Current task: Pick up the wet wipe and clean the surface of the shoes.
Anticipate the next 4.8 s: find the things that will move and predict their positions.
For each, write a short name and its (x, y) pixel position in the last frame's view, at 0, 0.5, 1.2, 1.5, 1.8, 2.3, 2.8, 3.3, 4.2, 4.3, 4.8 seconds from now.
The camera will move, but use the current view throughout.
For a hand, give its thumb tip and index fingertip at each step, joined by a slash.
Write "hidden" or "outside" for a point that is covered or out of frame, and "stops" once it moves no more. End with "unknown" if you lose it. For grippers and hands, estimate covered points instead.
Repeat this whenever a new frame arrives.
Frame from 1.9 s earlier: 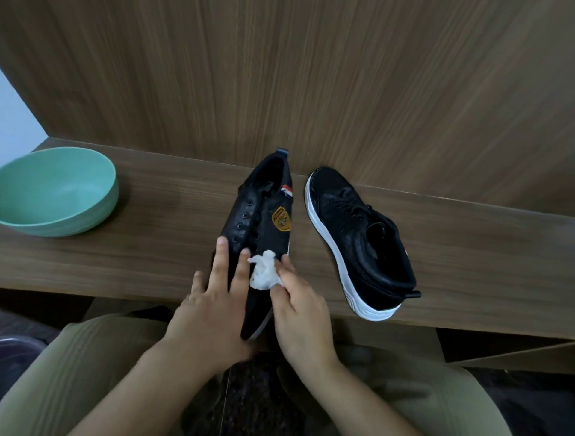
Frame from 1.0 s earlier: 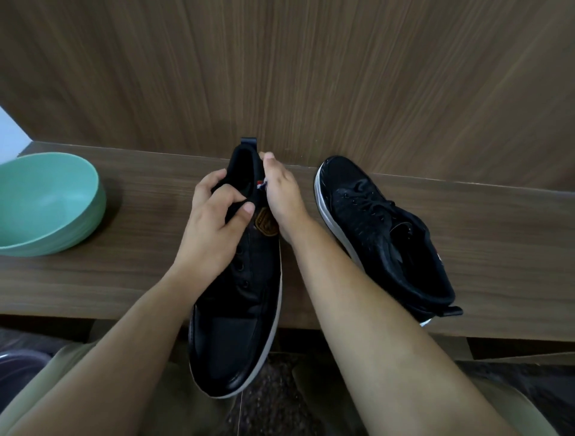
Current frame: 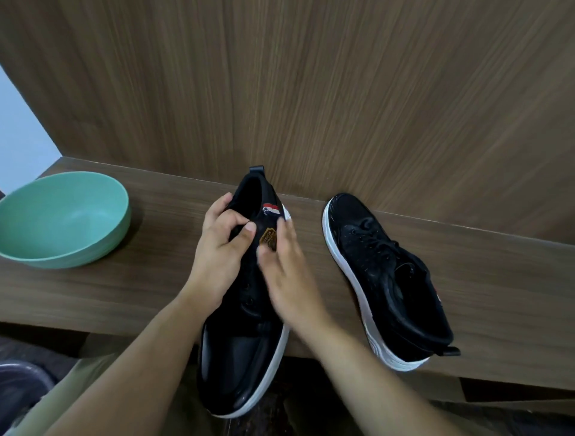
black sneaker with white sole: (246, 297) (251, 297) (255, 346) (266, 285) (272, 285) (277, 301) (280, 302) (280, 299) (280, 307) (279, 307) (281, 300)
white wet wipe: hidden hidden hidden hidden hidden (329, 300) (325, 295) (331, 293) (261, 258) (281, 263) (278, 228)
left hand: (252, 224)/(256, 229) (259, 227)/(264, 235) (317, 294)/(318, 284) (224, 221)/(233, 204) (263, 275)/(238, 243) (279, 313)/(270, 238) (279, 306)/(287, 300) (257, 288)/(259, 295) (260, 262)/(264, 279) (260, 262)/(261, 282) (262, 264)/(257, 279)
right hand: (259, 252)/(278, 218) (266, 234)/(286, 210) (336, 294)/(338, 276) (307, 308)/(333, 299) (272, 352)/(285, 327) (305, 299)/(310, 269) (310, 293)/(311, 287) (304, 288)/(316, 267) (292, 283)/(261, 249) (307, 299)/(270, 277) (304, 239)/(277, 224)

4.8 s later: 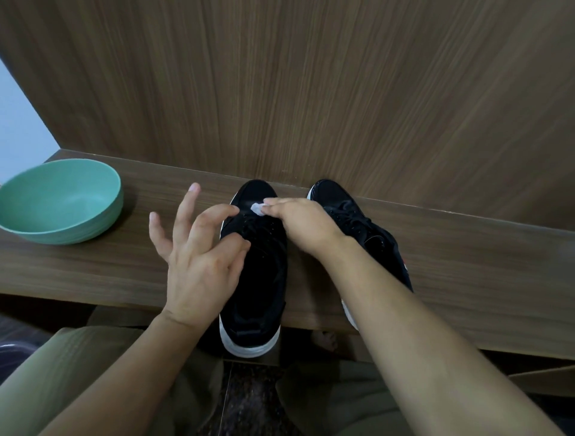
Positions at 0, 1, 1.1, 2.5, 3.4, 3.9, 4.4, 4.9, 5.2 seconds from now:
black sneaker with white sole: (256, 268) (254, 268) (254, 268) (248, 263) (249, 267) (254, 257) (252, 250) (248, 251) (243, 245)
white wet wipe: (258, 209) (284, 279) (280, 256) (232, 330) (270, 295) (273, 341) (286, 309) (265, 334) (201, 320)
left hand: (238, 235)/(234, 250) (239, 239)/(238, 240) (238, 238)/(237, 239) (259, 349)/(233, 244) (240, 258)/(226, 240) (239, 258)/(230, 237) (239, 253)/(225, 231) (240, 238)/(232, 226) (234, 253)/(228, 224)
right hand: (282, 219)/(257, 206) (290, 298)/(277, 267) (290, 281)/(280, 250) (271, 334)/(259, 326) (273, 304)/(265, 301) (271, 352)/(271, 322) (288, 324)/(281, 289) (279, 327)/(265, 306) (229, 331)/(220, 315)

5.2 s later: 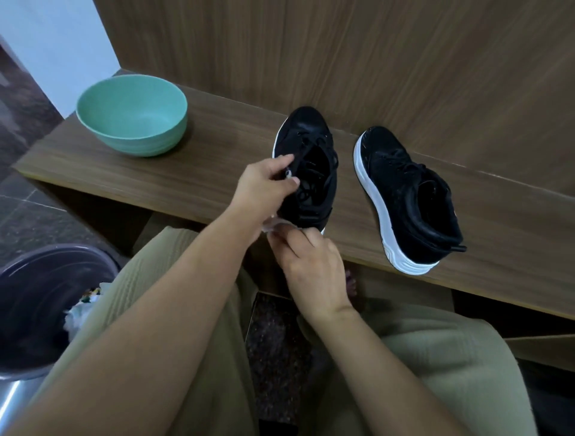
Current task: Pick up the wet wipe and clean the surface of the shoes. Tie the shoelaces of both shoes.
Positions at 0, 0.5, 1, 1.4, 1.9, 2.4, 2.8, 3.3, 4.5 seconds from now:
black sneaker with white sole: (305, 171) (309, 173) (317, 174) (336, 170) (315, 172) (315, 174) (325, 168) (322, 167) (324, 152)
white wet wipe: (274, 225) (290, 241) (350, 223) (304, 136) (254, 166) (232, 165) stops
left hand: (296, 178)/(290, 152) (296, 181)/(295, 152) (318, 170)/(320, 144) (278, 147)/(286, 148) (243, 137)/(240, 146) (301, 133)/(299, 138) (300, 71)/(330, 56) outside outside
right hand: (287, 245)/(279, 232) (302, 256)/(294, 251) (365, 236)/(350, 226) (354, 149)/(349, 111) (331, 157)/(339, 155) (354, 139)/(355, 136) (423, 92)/(403, 50) (454, 12)/(439, 14) outside

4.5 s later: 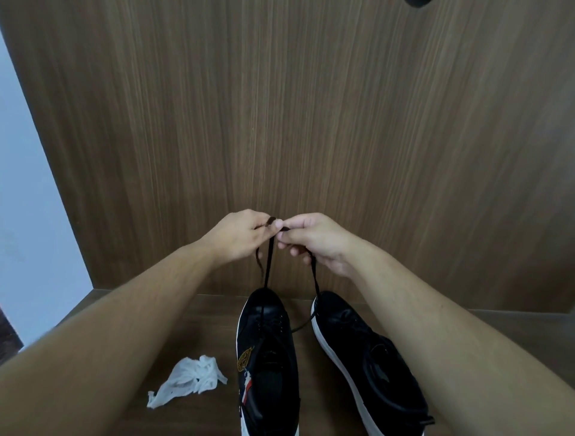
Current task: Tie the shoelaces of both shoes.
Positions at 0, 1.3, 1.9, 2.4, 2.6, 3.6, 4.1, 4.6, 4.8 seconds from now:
black sneaker with white sole: (268, 364) (270, 365) (268, 376) (265, 376) (267, 380) (270, 378) (273, 382) (276, 385) (277, 386)
left hand: (282, 220)/(272, 241) (228, 240)/(229, 250) (193, 254)/(186, 260) (224, 328)/(208, 331) (238, 326)/(244, 305) (248, 321)/(245, 307) (229, 283)/(224, 283) (271, 290)/(269, 276) (273, 340)/(273, 330)
right hand: (277, 236)/(268, 236) (310, 214)/(299, 215) (328, 333)/(339, 337) (335, 331)/(350, 343) (321, 302)/(318, 312) (277, 311)/(272, 326) (273, 323)/(271, 333) (272, 326)/(282, 344) (270, 324)/(280, 345)

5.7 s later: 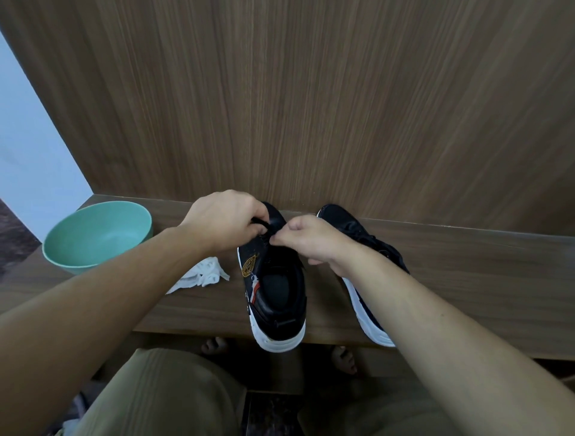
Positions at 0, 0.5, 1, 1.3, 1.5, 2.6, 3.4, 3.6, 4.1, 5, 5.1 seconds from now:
black sneaker with white sole: (273, 277) (275, 278) (273, 281) (273, 281) (263, 286) stops
black sneaker with white sole: (367, 252) (367, 252) (367, 252) (367, 252) (367, 252) (361, 279) (356, 290) (357, 288) (361, 286) (358, 283) (356, 284)
left hand: (269, 221)/(274, 217) (239, 264)/(236, 274) (239, 265)/(232, 280) (240, 270)/(238, 276) (231, 266)/(230, 238) (354, 263)/(349, 259) (318, 186)/(313, 199) (336, 189)/(327, 186) (321, 213)/(323, 210) (346, 113)/(339, 101) (350, 140)/(355, 132)
right hand: (269, 240)/(279, 246) (338, 248)/(329, 247) (330, 225)/(325, 229) (325, 249)/(316, 237) (304, 271)/(308, 256) (378, 258)/(378, 259) (436, 196)/(420, 196) (444, 152)/(418, 149) (488, 127)/(479, 129) (357, 144)/(366, 147) (364, 143)/(374, 137)

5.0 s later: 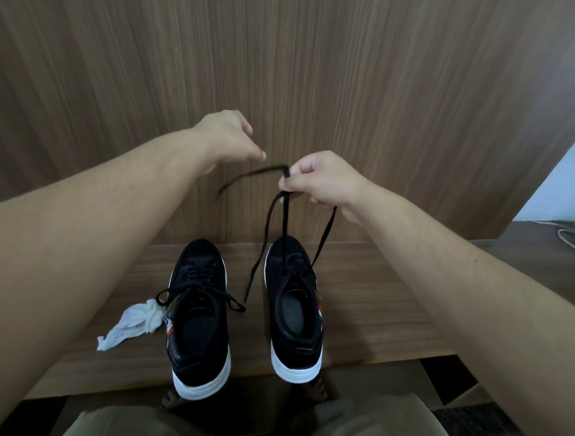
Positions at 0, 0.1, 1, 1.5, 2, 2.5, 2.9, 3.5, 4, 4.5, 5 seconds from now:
black sneaker with white sole: (293, 307) (294, 308) (298, 312) (296, 311) (286, 314) (285, 320) (286, 330) (288, 319) stops
left hand: (268, 158)/(263, 147) (274, 180)/(280, 173) (301, 191)/(298, 200) (212, 208)/(218, 209) (147, 252)/(145, 247) (272, 249)/(282, 227) (310, 278)/(329, 262) (290, 230)/(291, 242) (236, 264)/(230, 255) (258, 201)/(257, 181) (282, 264)/(276, 269)
right hand: (279, 184)/(287, 186) (287, 181)/(296, 176) (292, 206)/(296, 197) (351, 209)/(341, 210) (389, 263)/(381, 263) (369, 252)/(338, 237) (338, 258)/(325, 236) (296, 275)/(290, 270) (285, 265)/(282, 277) (272, 259)/(280, 279) (280, 276)/(285, 258)

